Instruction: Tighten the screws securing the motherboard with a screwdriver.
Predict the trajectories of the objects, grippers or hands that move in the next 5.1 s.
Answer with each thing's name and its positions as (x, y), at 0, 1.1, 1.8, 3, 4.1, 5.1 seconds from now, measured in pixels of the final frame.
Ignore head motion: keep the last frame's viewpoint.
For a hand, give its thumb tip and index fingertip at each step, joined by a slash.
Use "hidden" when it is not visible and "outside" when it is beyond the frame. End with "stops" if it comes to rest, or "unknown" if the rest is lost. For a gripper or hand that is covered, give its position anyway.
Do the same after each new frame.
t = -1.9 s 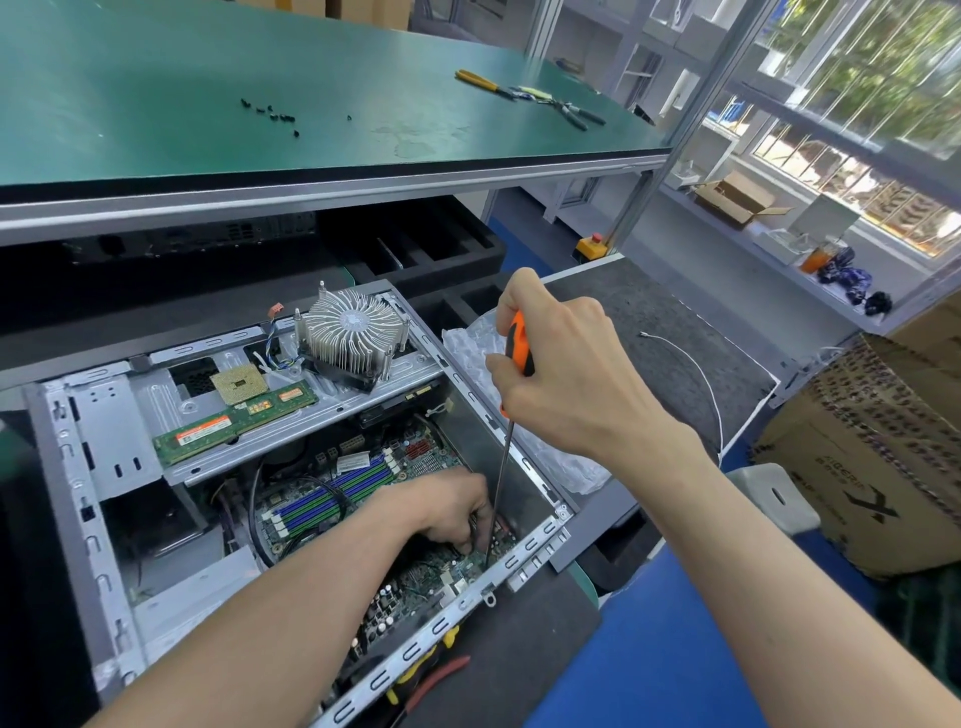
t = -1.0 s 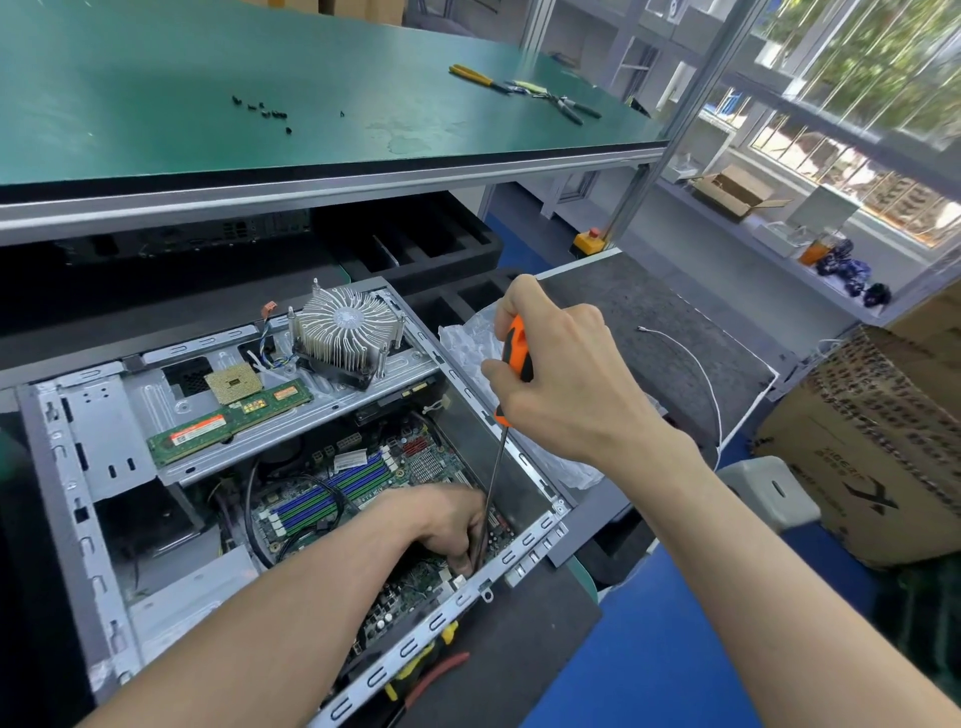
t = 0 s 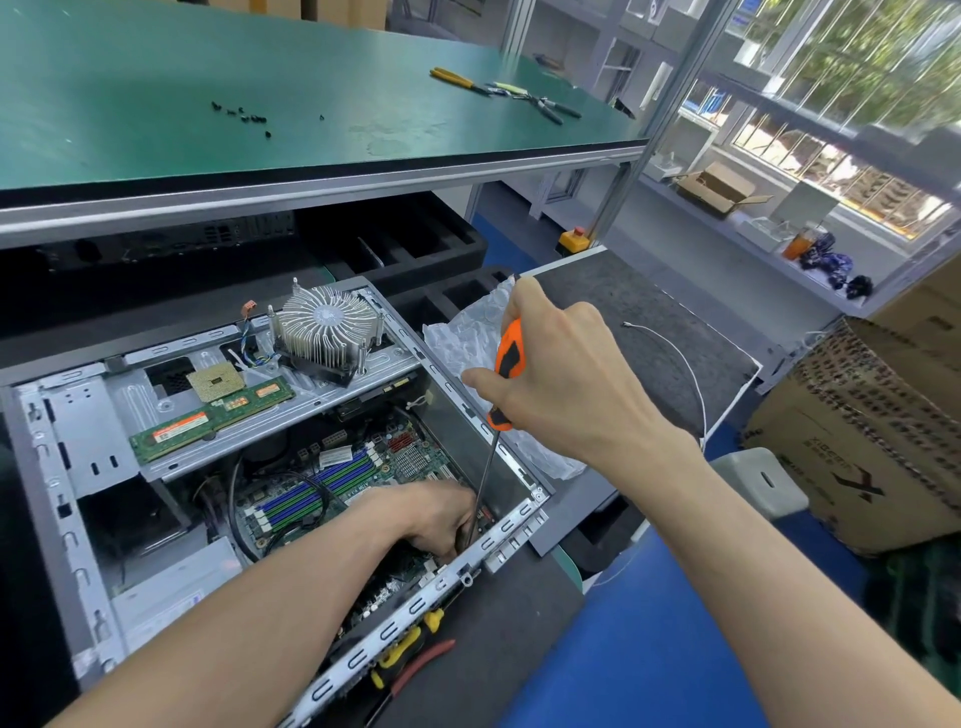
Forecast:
orange and black handled screwdriver: (499, 422) (504, 427) (506, 418) (511, 413) (508, 411) (504, 398)
left hand: (443, 542)/(458, 546) (440, 536)/(446, 540) (438, 543)/(452, 534) (429, 534)/(444, 532) (435, 535)/(438, 540) (450, 544)/(460, 539)
right hand: (464, 365)/(517, 334) (476, 377)/(511, 367) (485, 367)/(506, 353) (486, 355)/(514, 347) (477, 353)/(514, 345) (485, 337)/(513, 329)

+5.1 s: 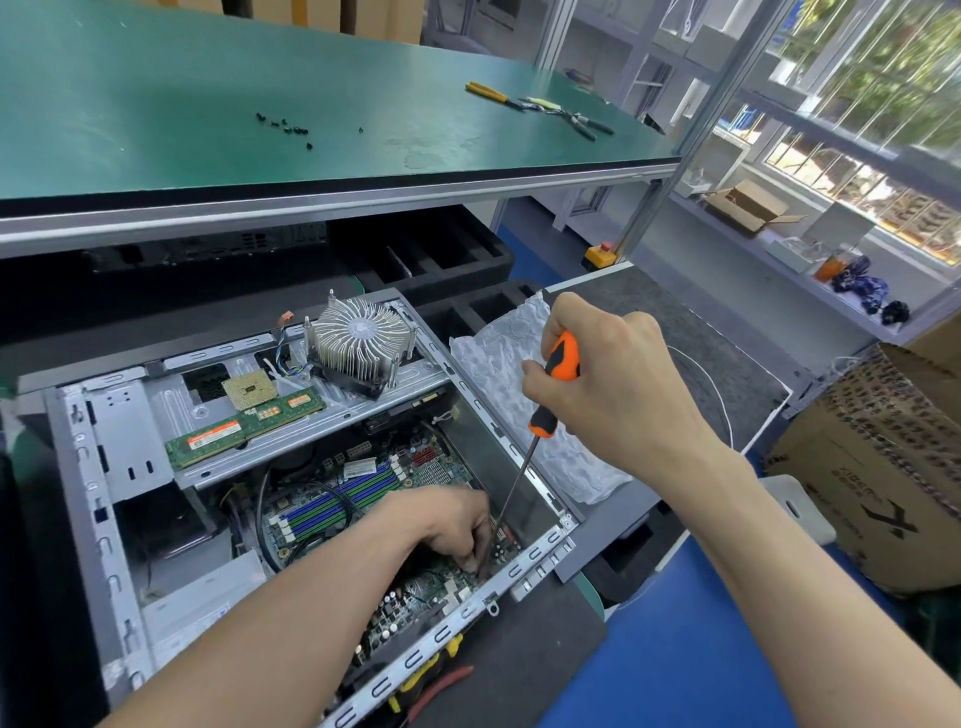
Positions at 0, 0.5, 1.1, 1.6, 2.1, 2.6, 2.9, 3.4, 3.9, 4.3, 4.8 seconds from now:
orange and black handled screwdriver: (542, 425) (542, 434) (553, 449) (560, 461) (572, 457) (565, 454) (560, 458) (562, 457) (557, 461) (566, 487) (589, 494)
left hand: (471, 565)/(481, 560) (474, 571)/(481, 570) (464, 570)/(476, 574) (456, 558)/(472, 571) (460, 566)/(467, 566) (473, 571)/(477, 567) (473, 575)/(481, 567) (464, 573)/(479, 572) (457, 567)/(471, 576) (444, 558)/(471, 579) (442, 546)/(467, 532)
right hand: (525, 360)/(555, 354) (525, 369)/(552, 363) (534, 371)/(579, 380) (550, 414)/(566, 404) (552, 396)/(586, 398) (546, 400)/(577, 396) (523, 401)/(576, 394) (523, 387)/(608, 402) (536, 385)/(581, 397) (576, 460)/(566, 462) (615, 466)/(558, 468)

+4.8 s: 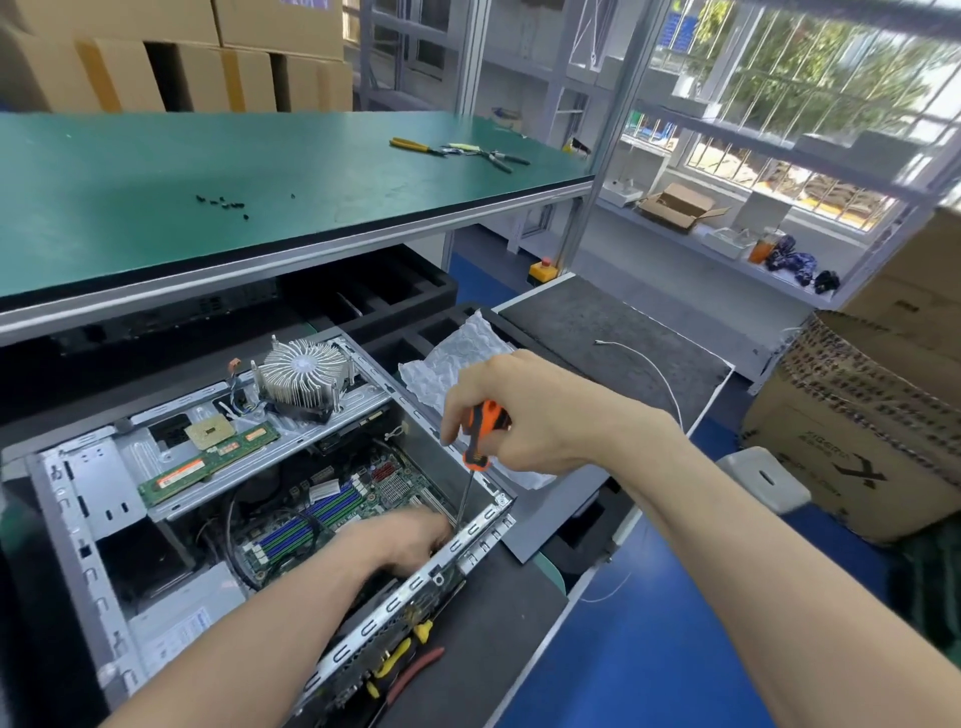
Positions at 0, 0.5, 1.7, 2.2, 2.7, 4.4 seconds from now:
left hand: (406, 547)/(429, 533) (432, 529)/(424, 551) (425, 529)/(419, 550) (430, 539)/(418, 558) stops
right hand: (493, 433)/(450, 442) (447, 433)/(459, 418) (461, 432)/(454, 420) (439, 389)/(488, 395) (444, 389)/(482, 401) (435, 397)/(479, 399)

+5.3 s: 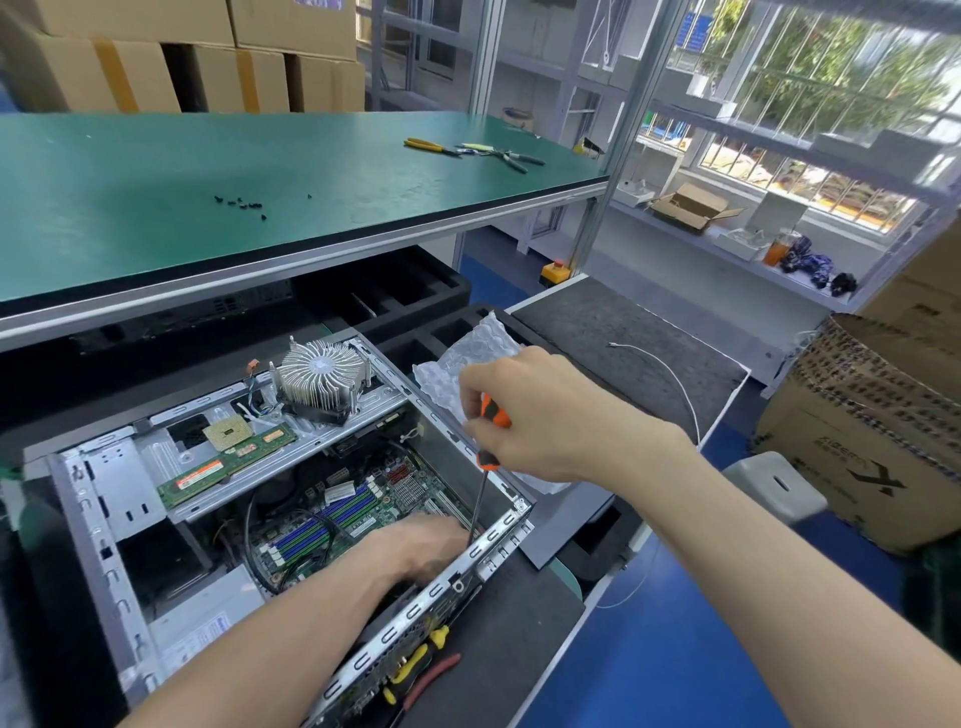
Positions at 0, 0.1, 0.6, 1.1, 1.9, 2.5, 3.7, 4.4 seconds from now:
orange and black handled screwdriver: (488, 461) (482, 463) (483, 462) (499, 456) (506, 407) (488, 408) (500, 395) (430, 410)
left hand: (453, 542)/(431, 560) (452, 545)/(433, 559) (448, 547)/(430, 558) (445, 542)/(431, 556) (421, 449)/(417, 453) (395, 443)/(406, 459) (448, 473)/(446, 467) (414, 523)/(416, 517)
right hand: (470, 419)/(477, 417) (502, 444)/(458, 433) (487, 448)/(467, 430) (503, 417)/(488, 402) (508, 368)/(516, 360) (495, 373)/(500, 363) (508, 349)/(515, 338) (397, 403)/(415, 421)

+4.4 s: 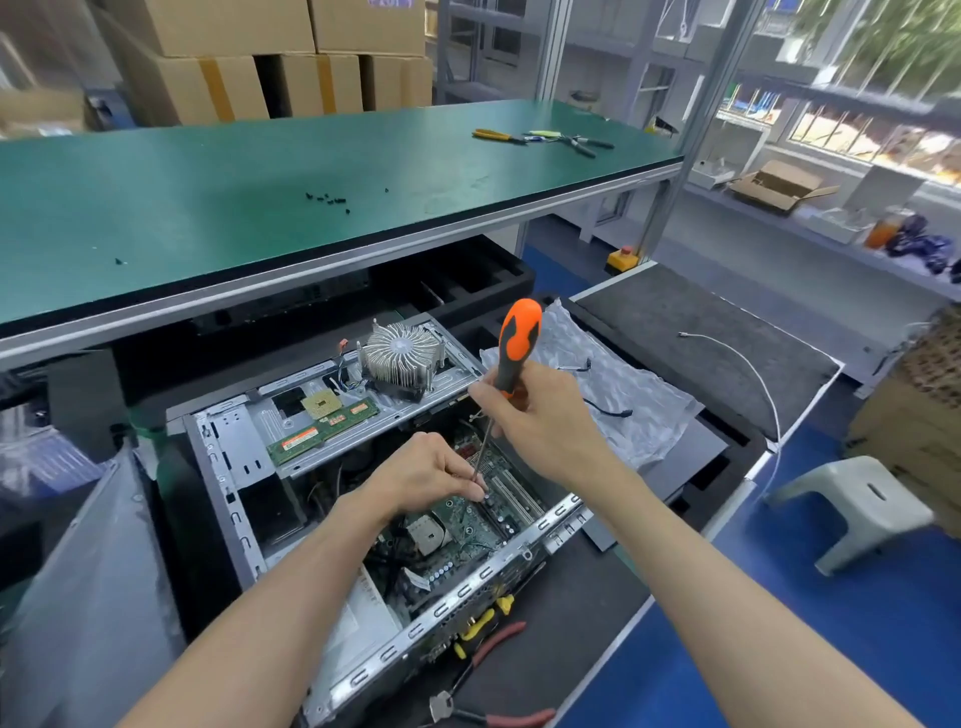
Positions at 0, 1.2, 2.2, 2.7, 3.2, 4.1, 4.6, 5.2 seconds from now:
orange and black handled screwdriver: (505, 387) (422, 438) (398, 493) (399, 492) (387, 506) (412, 502) (417, 516) (414, 520)
right hand: (474, 380)/(490, 397) (406, 457)/(408, 477) (385, 501)/(392, 518) (388, 499)/(388, 512) (382, 517)/(384, 531) (393, 508)/(406, 500) (412, 501)/(408, 497) (383, 482)/(376, 502)

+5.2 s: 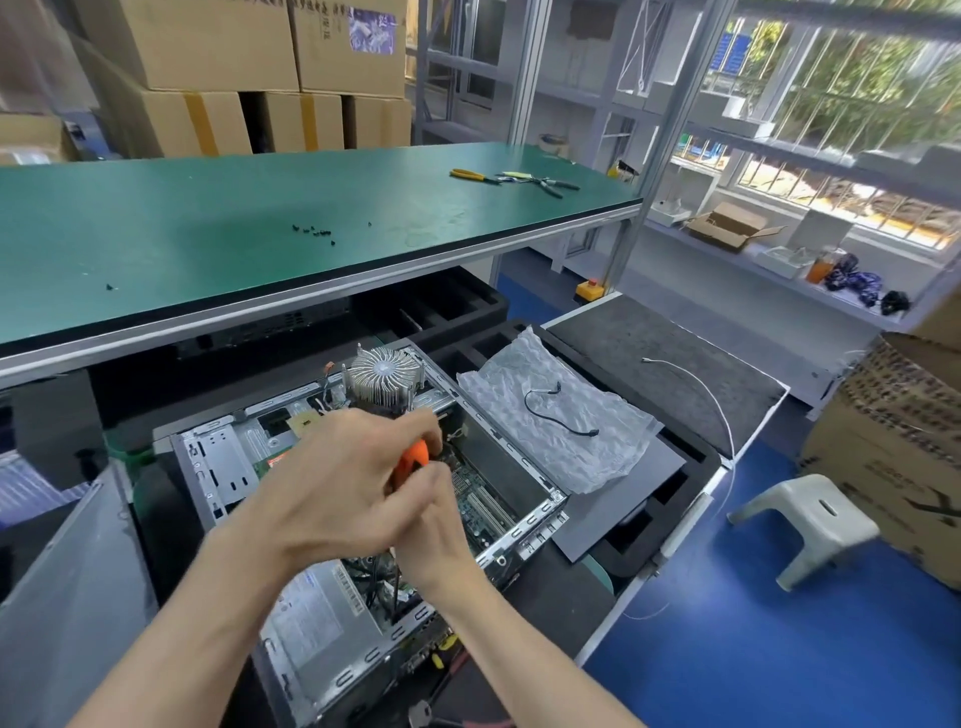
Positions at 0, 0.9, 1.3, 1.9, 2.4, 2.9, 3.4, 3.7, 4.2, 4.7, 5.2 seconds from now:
orange and black handled screwdriver: (402, 518) (376, 501) (378, 500) (378, 497) (384, 496) (384, 494) (385, 496) (389, 497) (391, 497) (393, 496) (392, 489)
left hand: (437, 466)/(425, 468) (420, 447)/(329, 446) (408, 435)/(354, 443) (428, 445)/(344, 444) (417, 428)/(348, 431) (417, 426)/(345, 432) (425, 428)/(347, 432) (434, 436)/(371, 431) (441, 433)/(371, 433) (448, 433)/(360, 435) (443, 421)/(359, 430)
right hand: (373, 486)/(369, 503) (334, 498)/(360, 473) (366, 484)/(360, 473) (356, 484)/(363, 472) (361, 476)/(369, 470) (370, 477)/(365, 476) (366, 485)/(372, 482) (378, 490)/(368, 496) (382, 482)/(369, 493) (376, 488)/(378, 492) (389, 556)/(393, 567)

